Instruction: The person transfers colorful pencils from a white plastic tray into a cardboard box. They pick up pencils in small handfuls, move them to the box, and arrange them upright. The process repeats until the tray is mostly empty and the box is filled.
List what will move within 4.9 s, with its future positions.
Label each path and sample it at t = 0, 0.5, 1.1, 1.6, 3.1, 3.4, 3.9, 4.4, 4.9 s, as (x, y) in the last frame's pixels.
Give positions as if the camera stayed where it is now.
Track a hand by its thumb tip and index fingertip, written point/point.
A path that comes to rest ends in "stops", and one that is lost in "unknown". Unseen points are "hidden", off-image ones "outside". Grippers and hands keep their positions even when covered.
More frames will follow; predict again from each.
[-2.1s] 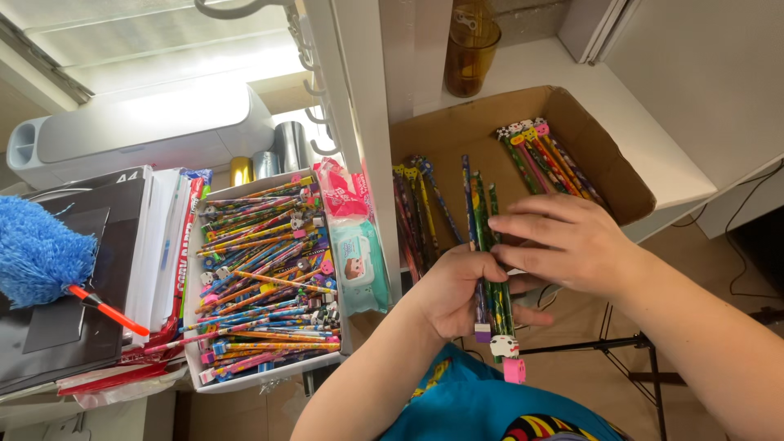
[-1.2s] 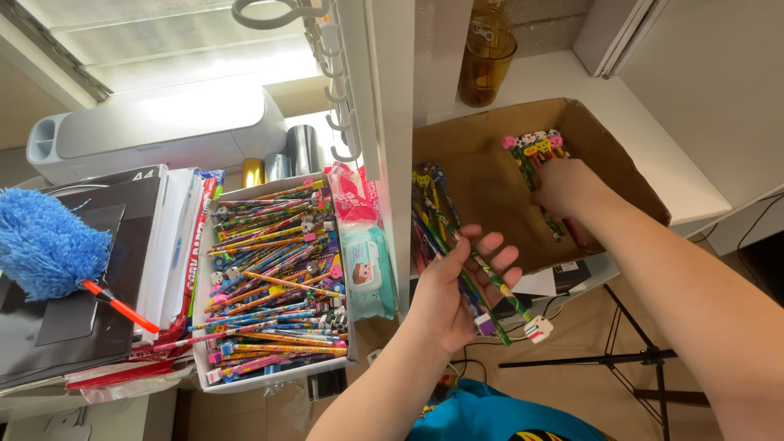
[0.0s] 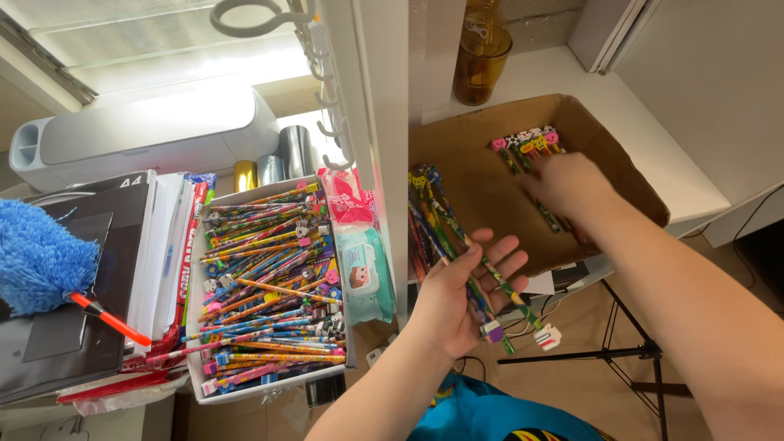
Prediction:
green pencil with white topper: (502, 283) (525, 294) (535, 179) (533, 182) hidden hidden hidden hidden hidden
green pencil without topper: (478, 292) (505, 282) (483, 320) (477, 314) (628, 168) (501, 208) (481, 239) stops
blue patterned pencil with purple eraser: (458, 269) (523, 284) (475, 297) (464, 290) (510, 268) (474, 291) (582, 307) (592, 177) (579, 192)
left hand: (474, 248)/(489, 236) (517, 254)/(538, 252) (483, 274)/(504, 254) (484, 272)/(504, 253) (504, 237)/(529, 228) (485, 255)/(494, 248) (497, 255)/(538, 244) (497, 277)/(480, 252) (493, 278)/(478, 266)
right hand: (518, 177)/(540, 184) (533, 288)/(517, 289) (535, 183)/(541, 190) (532, 186)/(552, 192) (614, 166)/(608, 165) (496, 207)/(499, 204) (539, 233)/(521, 229) (603, 190)/(607, 198) (568, 188)/(577, 196)

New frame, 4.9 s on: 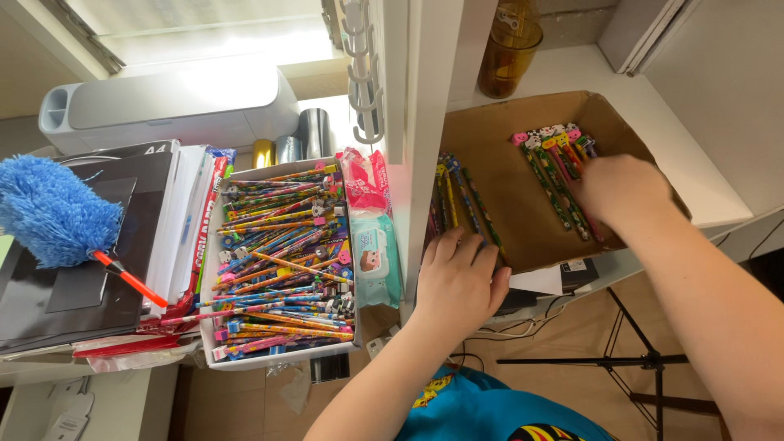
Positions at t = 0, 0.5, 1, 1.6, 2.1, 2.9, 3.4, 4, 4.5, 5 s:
blue pencil with blue topper: (469, 202) (493, 208) (604, 176) (596, 185) (602, 186) hidden hidden hidden hidden hidden
yellow patterned pencil: (452, 200) (452, 200) (452, 200) (452, 200) (452, 200) (589, 180) (577, 182) (579, 180) (588, 185) (588, 185)
green pencil with yellow topper: hidden hidden (442, 199) (442, 199) (442, 199) (442, 199) (442, 199) (442, 199) (442, 199) (499, 177)
left hand: (506, 267)/(492, 254) (506, 269)/(483, 270) (505, 268)/(485, 270) (498, 276)/(479, 267) (498, 273)/(481, 267) (497, 277)/(482, 266) stops
right hand: (587, 185)/(596, 194) (480, 193)/(485, 195) (601, 176)/(609, 180) (596, 180)/(604, 191) (496, 188)/(506, 196) (587, 181)/(591, 189) (594, 193)/(599, 204) (593, 195)/(603, 205) (467, 206)/(478, 209) (497, 182)/(507, 182)

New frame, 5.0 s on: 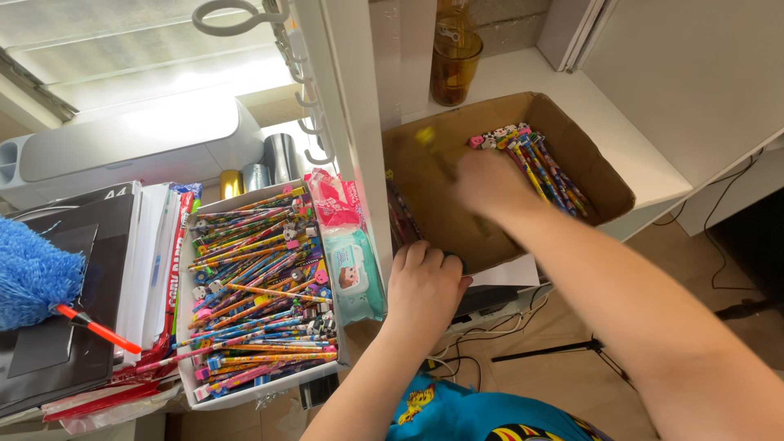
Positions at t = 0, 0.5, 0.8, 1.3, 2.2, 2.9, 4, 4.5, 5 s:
green pencil with yellow topper: (456, 181) (520, 176) (515, 175) (521, 180) stops
purple pencil with yellow topper: hidden (411, 221) (411, 221) (432, 211) (560, 173) (549, 173) stops
pink patterned pencil: hidden hidden hidden hidden (402, 230) (402, 230) (561, 172) stops
yellow pencil with dark topper: hidden hidden hidden hidden hidden hidden (405, 232) (405, 232) (394, 207)
right hand: (455, 186)/(466, 185) (530, 189)/(541, 193) (531, 181)/(541, 182) (429, 207)/(435, 207) (559, 173)/(574, 179) (434, 194)/(449, 198) (563, 165)/(571, 175) (550, 178)/(565, 187) (403, 224)/(408, 227)

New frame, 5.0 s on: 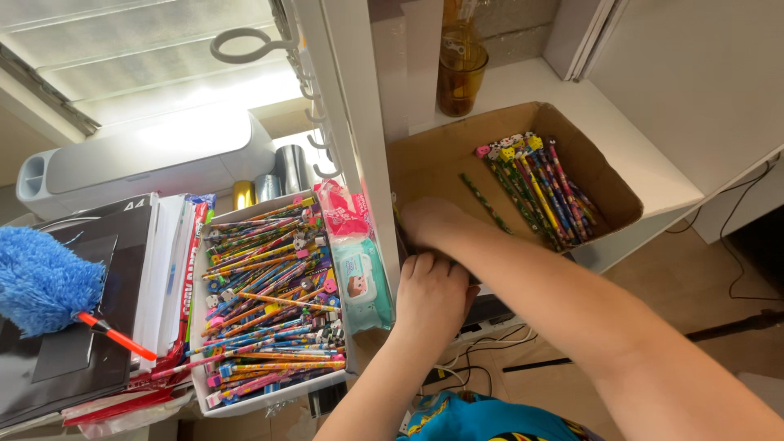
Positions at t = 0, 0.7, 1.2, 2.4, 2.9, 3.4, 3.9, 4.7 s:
yellow pencil with dark topper: (398, 218) (546, 186) (507, 195) hidden hidden hidden hidden hidden
left hand: (469, 285)/(457, 280) (479, 285)/(458, 283) (455, 284)/(460, 284) (210, 309)/(222, 294) (241, 310)/(248, 315) (311, 334)/(307, 327) (275, 316)/(284, 313) (229, 276)/(229, 266)
right hand: (408, 234)/(412, 237) (546, 183)/(562, 189) (478, 219)/(490, 215) (309, 312)/(307, 303) (300, 304)/(298, 295) (278, 341)/(276, 327) (443, 187)/(436, 173) (270, 329)/(274, 321)

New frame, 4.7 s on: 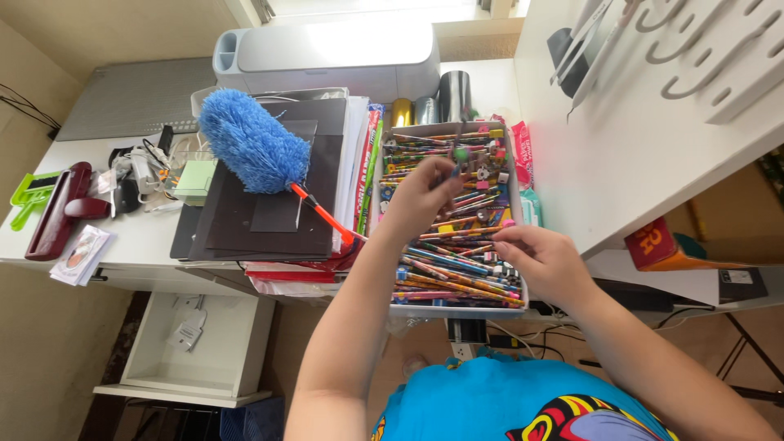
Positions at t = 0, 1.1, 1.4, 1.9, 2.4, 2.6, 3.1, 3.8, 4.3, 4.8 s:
orange patterned pencil: (468, 232) (771, 176) (752, 186) (703, 170) hidden hidden hidden hidden hidden hidden
dark pencil with pink topper: hidden hidden hidden hidden hidden hidden hidden hidden (451, 202) (478, 274)
orange pencil with pink topper: hidden hidden hidden hidden hidden (475, 232) hidden hidden (496, 226) (582, 269)
orange pencil with brown bear topper: hidden hidden hidden hidden hidden hidden hidden hidden (445, 193) (476, 262)
blue pencil with purple eraser: hidden hidden hidden hidden hidden hidden hidden hidden (426, 194) (457, 256)
purple pencil with grape topper: (457, 165) (469, 197) (447, 205) (443, 207) hidden hidden hidden hidden (442, 144) (490, 211)
left hand: (460, 184)/(458, 174) (467, 228)/(457, 188) (451, 225)/(443, 215) (448, 225)/(439, 215) (431, 229)/(443, 223) (432, 218)/(434, 211) (445, 222)/(445, 214) (448, 196)/(443, 192) (469, 178)/(479, 172) (500, 271)/(500, 279)
right hand: (497, 247)/(494, 241) outside/(783, 210) (738, 202)/(740, 205) (698, 191)/(673, 185) (639, 299)/(601, 279) (510, 258)/(498, 248) (499, 233)/(499, 235) (501, 231)/(502, 225) (550, 203)/(572, 172) (551, 248)/(530, 235)

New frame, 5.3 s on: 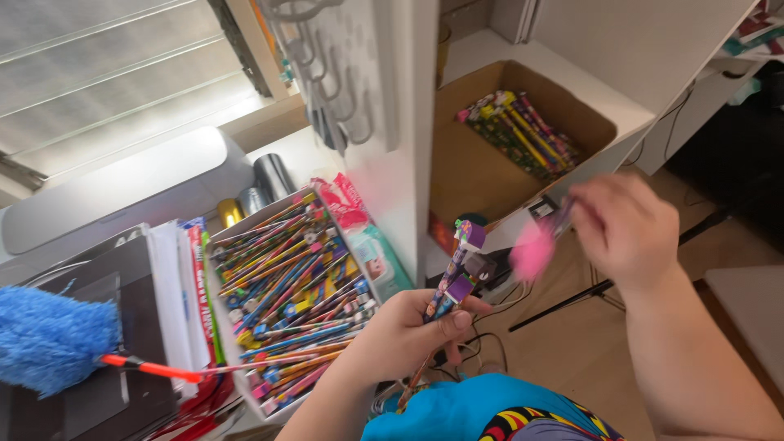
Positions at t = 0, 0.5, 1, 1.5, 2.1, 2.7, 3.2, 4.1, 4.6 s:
dark pencil with pink topper: (551, 230) (537, 108) (543, 117) (543, 117) (543, 117) hidden hidden hidden hidden
orange pencil with pink topper: (475, 224) (559, 164) (619, 122) (558, 108) (557, 121) (563, 116) stops
orange pencil with brown bear topper: (439, 337) (526, 257) (538, 226) (521, 190) (521, 145) (525, 105) (536, 130) hidden hidden
blue pencil with purple eraser: (439, 321) (524, 241) (531, 199) (498, 180) (491, 152) (499, 118) (493, 137) (522, 99) (520, 135)
purple pencil with grape topper: (450, 276) (521, 205) (525, 165) (481, 138) (475, 97) (478, 71) (459, 96) (497, 80) (475, 89)
left hand: (470, 313)/(488, 313) (554, 225)/(555, 219) (563, 184)/(556, 184) (527, 147)/(518, 144) (525, 107)/(503, 101) (531, 75)/(509, 71) (477, 96)/(477, 98) (525, 80)/(514, 79) (480, 89)/(479, 95)
right hand: (580, 199)/(575, 192) (563, 123)/(571, 130) (550, 107)/(560, 100) (538, 67)/(532, 53) (547, 102)/(550, 101) (544, 88)/(532, 92) (536, 130)/(533, 124) (537, 105)/(544, 89) (512, 141)/(519, 144)

